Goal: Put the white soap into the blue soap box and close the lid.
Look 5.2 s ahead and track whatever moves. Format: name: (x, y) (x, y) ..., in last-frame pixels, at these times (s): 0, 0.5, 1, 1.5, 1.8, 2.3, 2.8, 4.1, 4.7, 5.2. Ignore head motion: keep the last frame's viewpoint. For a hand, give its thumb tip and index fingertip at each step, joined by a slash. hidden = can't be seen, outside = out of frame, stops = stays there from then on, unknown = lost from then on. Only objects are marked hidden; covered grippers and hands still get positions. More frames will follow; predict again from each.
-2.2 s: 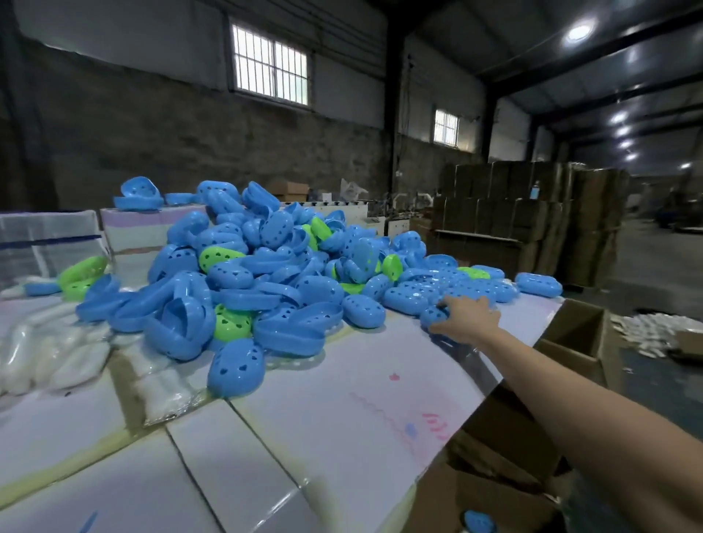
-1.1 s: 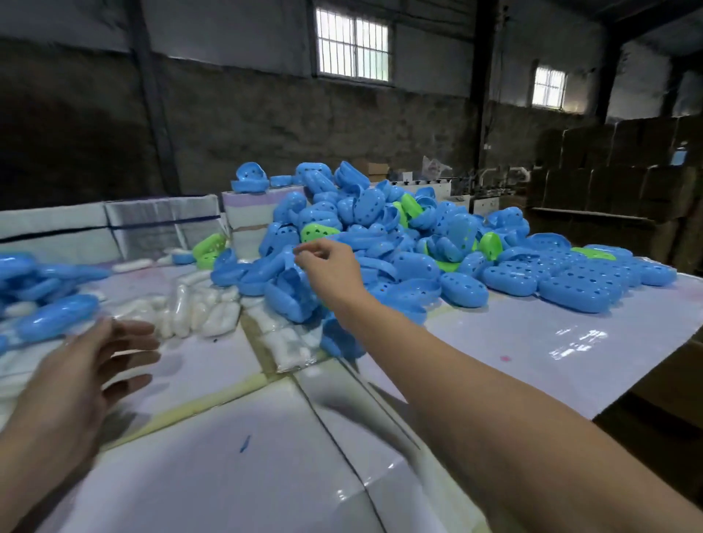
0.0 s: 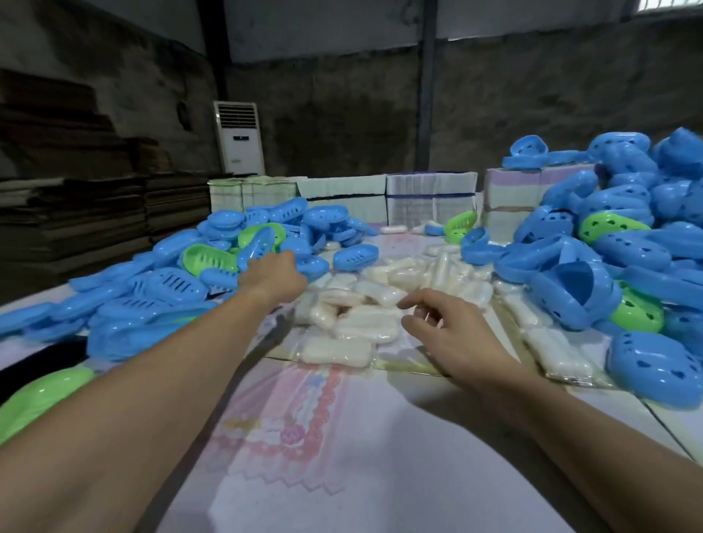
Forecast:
blue slotted soap box base: hidden hidden (342, 251) (334, 258) (321, 261) (340, 267) (339, 272) (397, 282) (404, 287) (398, 287)
white wrapped soap bar: (379, 292) (379, 292) (379, 292) (379, 292) (379, 292) (387, 295) (392, 285) (402, 273) (409, 276) (403, 276)
blue perforated soap box lid: (562, 299) (562, 299) (562, 299) (562, 299) (562, 299) (562, 299) (562, 299) (562, 299) (501, 285) (448, 273)
left hand: (293, 280)/(290, 275) (280, 280)/(279, 284) (331, 247)/(332, 254) (342, 276)/(337, 260) (327, 276)/(330, 252) (343, 286)/(342, 249) (328, 246)/(349, 253) (373, 255)/(401, 264) (384, 257)/(408, 265) (380, 256)/(405, 261)
right hand: (405, 317)/(395, 310) (406, 316)/(396, 309) (415, 312)/(407, 307) (424, 317)/(413, 310) (399, 300)/(392, 282) (375, 300)/(381, 284) (400, 273)/(404, 284) (482, 239)/(479, 219) (531, 280)/(501, 255) (444, 269)/(455, 244)

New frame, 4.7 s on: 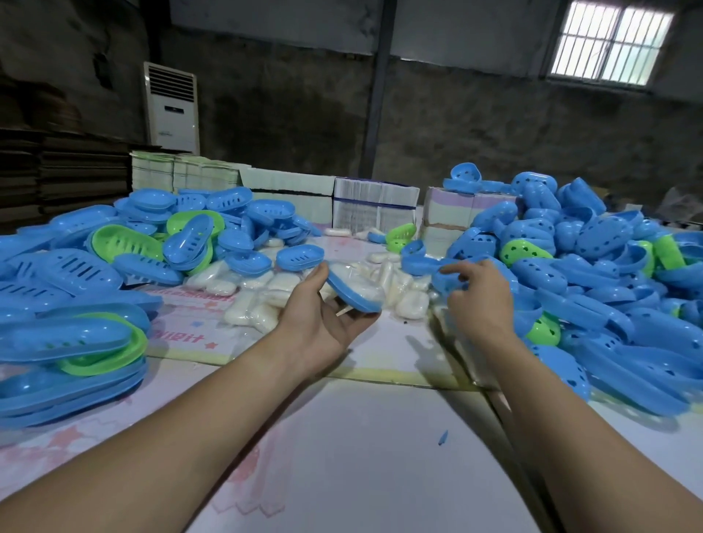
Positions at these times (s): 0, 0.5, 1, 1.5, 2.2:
blue slotted soap box base: (351, 292) (347, 293) (347, 291) (350, 287) (368, 289)
blue perforated soap box lid: (443, 298) (394, 283) (393, 291) (377, 282) (380, 286)
left hand: (334, 261)/(357, 271) (331, 259)/(355, 267) (332, 256)/(351, 261) (349, 263)/(345, 245) (370, 265)/(366, 239)
right hand: (464, 294)/(440, 268) (392, 278)/(403, 255) (386, 281)/(383, 289) (373, 276)/(385, 251) (380, 277)/(382, 250)

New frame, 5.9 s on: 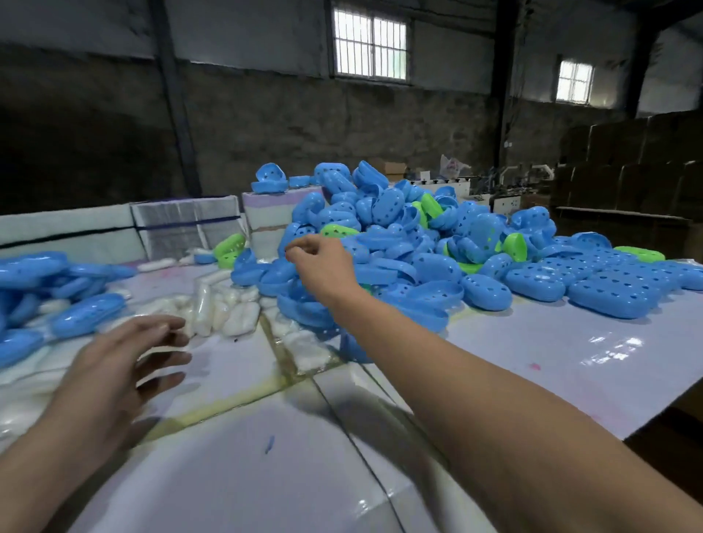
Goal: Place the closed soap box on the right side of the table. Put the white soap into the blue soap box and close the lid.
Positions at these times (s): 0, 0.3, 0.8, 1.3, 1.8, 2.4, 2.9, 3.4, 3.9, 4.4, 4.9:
blue slotted soap box base: hidden hidden hidden (5, 344) (25, 333) (24, 340) (54, 329) (66, 333) (119, 344) (145, 348) (117, 347)
white wrapped soap bar: hidden hidden (104, 405) (104, 405) (104, 405) (104, 405) (134, 410) (145, 404) (143, 319) (161, 344) (135, 337)
left hand: (159, 327)/(183, 326) (144, 329)/(158, 326) (51, 333)/(65, 322) outside outside outside (76, 348)/(49, 315) outside/(80, 313) (98, 328)/(100, 309) (153, 342)/(118, 302) (105, 322)/(99, 310)
right hand: (290, 251)/(281, 251) (161, 324)/(146, 319) (140, 373)/(117, 363) (132, 385)/(107, 379) (152, 371)/(130, 367) (120, 433)/(92, 399) (118, 427)/(86, 407) (131, 421)/(119, 381) (136, 331)/(137, 299) (143, 326)/(133, 345) (232, 309)/(228, 283)

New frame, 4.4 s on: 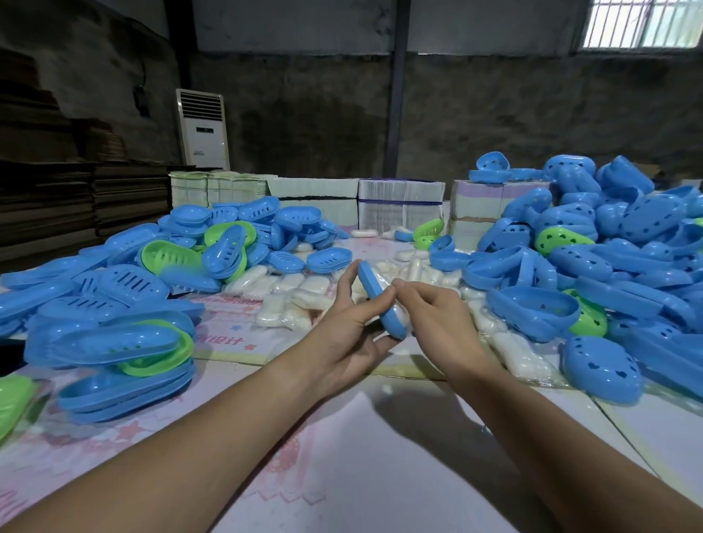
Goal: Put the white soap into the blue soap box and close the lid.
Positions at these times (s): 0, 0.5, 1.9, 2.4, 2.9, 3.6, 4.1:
blue slotted soap box base: (381, 300) (360, 292) (362, 309) (354, 303) (348, 280) (378, 290) (390, 294)
white wrapped soap bar: (393, 301) (373, 289) (365, 296) (364, 291) (359, 279) (383, 262) hidden
blue perforated soap box lid: (533, 312) (533, 312) (422, 295) (386, 322) (389, 301) (400, 293) (407, 295)
left hand: (400, 298)/(371, 257) (367, 270)/(356, 259) (345, 268)/(382, 274) (349, 265)/(398, 287) (344, 255)/(354, 247) (390, 263)/(387, 238) (395, 271)/(400, 244)
right hand: (394, 282)/(379, 295) (453, 290)/(451, 264) (437, 259)/(426, 253) (378, 288)/(384, 278) (375, 287)/(406, 242) (392, 276)/(411, 240) (398, 276)/(410, 243)

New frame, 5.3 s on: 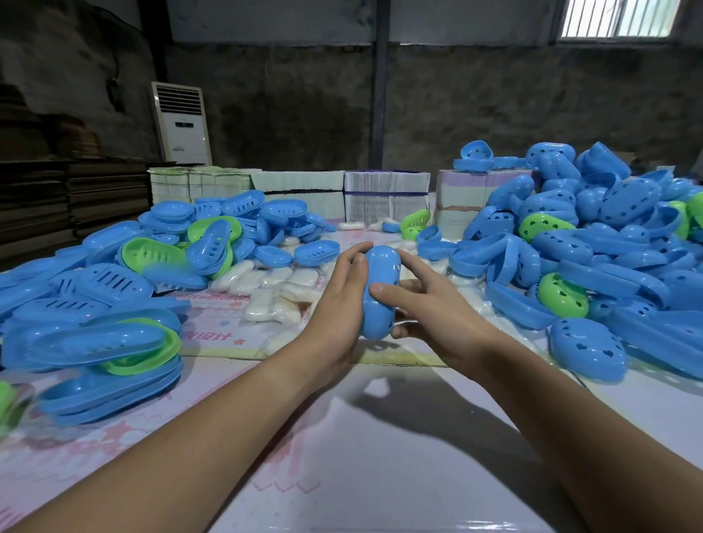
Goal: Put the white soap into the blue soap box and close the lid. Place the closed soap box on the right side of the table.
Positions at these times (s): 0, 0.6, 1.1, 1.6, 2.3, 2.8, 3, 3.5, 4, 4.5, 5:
blue slotted soap box base: (370, 292) (371, 292) (369, 294) (372, 289) (539, 268) hidden hidden hidden outside hidden hidden
blue perforated soap box lid: (381, 291) (383, 291) (380, 294) (384, 289) (549, 263) hidden hidden hidden outside hidden hidden
left hand: (364, 247)/(382, 238) (364, 247)/(385, 230) (366, 251)/(388, 236) (368, 241)/(388, 228) (343, 225)/(377, 228) unknown
right hand: (371, 285)/(378, 250) (371, 278)/(377, 255) (367, 280)/(369, 267) (375, 279)/(370, 253) (529, 277)/(554, 233) unknown

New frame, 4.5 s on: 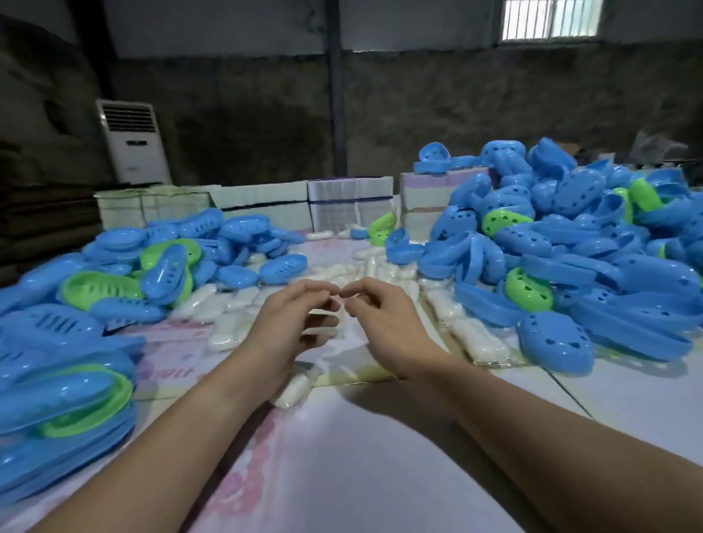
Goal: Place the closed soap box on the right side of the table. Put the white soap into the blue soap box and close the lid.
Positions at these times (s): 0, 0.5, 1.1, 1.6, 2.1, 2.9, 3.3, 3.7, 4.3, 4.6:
blue slotted soap box base: hidden hidden (127, 337) (209, 259) (330, 296) (273, 284) (274, 277) (276, 281) (311, 291) (310, 288)
white wrapped soap bar: hidden (290, 337) (290, 337) (290, 337) (290, 337) (290, 337) (299, 340) (332, 301) (276, 280) (301, 279)
left hand: (324, 296)/(341, 295) (237, 288)/(243, 273) (140, 346)/(117, 329) (190, 268)/(190, 266) (338, 307)/(321, 270) (257, 242)/(286, 263) (262, 244)/(292, 262) (264, 249)/(300, 270) (312, 268)/(329, 272) (305, 262)/(326, 268)
right hand: (350, 302)/(337, 296) (326, 333)/(309, 329) (309, 348)/(291, 344) (318, 336)/(300, 331) (357, 281)/(350, 283) (315, 340)/(312, 306) (319, 347)/(314, 318) (371, 290)/(371, 303) (329, 275)/(310, 275) (359, 259)/(355, 246)

